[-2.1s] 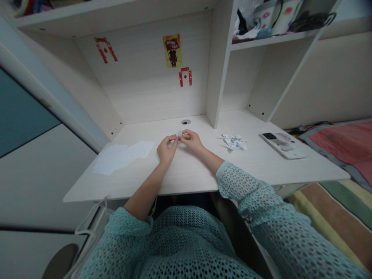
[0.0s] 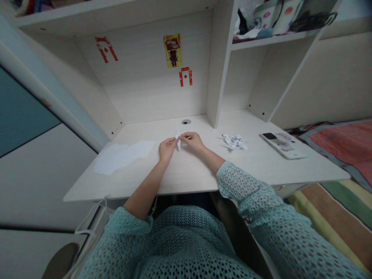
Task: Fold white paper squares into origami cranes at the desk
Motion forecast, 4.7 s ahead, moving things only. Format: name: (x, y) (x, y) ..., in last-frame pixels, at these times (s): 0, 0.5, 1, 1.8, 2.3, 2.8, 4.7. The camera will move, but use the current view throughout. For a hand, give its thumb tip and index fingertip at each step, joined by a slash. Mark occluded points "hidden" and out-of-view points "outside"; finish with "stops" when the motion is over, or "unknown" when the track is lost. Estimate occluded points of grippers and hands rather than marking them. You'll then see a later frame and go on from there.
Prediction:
partly folded white paper crane: (178, 141) (179, 142) (180, 144) (183, 146) (184, 146) (175, 140) (175, 141)
left hand: (178, 140)/(177, 139) (179, 141)/(179, 142) (180, 142)/(179, 145) (185, 144)/(182, 149) (186, 145)/(185, 149) (176, 138)/(175, 142) (172, 136)/(172, 140)
right hand: (180, 137)/(179, 139) (179, 138)/(180, 139) (179, 139)/(179, 141) (179, 139)/(180, 141) (180, 136)/(180, 138) (177, 142)/(177, 142) (179, 146)/(175, 137)

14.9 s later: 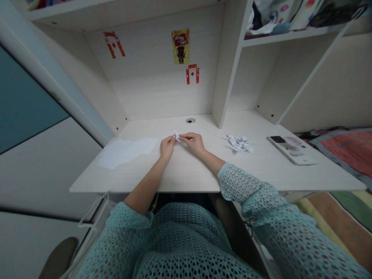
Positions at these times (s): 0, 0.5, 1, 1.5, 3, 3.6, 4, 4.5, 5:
left hand: (175, 136)/(179, 140) (176, 136)/(178, 141) (176, 136)/(179, 140) (175, 135)/(177, 136) (179, 137)/(179, 136) (181, 138)/(177, 132) (179, 138)/(179, 136) stops

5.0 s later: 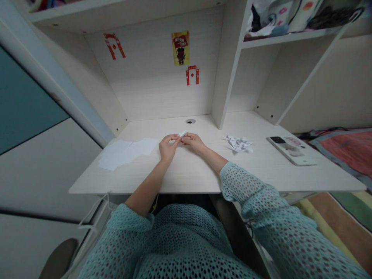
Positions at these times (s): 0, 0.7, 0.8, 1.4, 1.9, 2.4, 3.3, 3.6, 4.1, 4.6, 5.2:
right hand: (181, 140)/(181, 139) (186, 138)/(185, 135) (186, 138)/(185, 135) (186, 139)/(186, 136) (184, 137)/(183, 137) (185, 139)/(185, 139) (186, 134)/(184, 135) stops

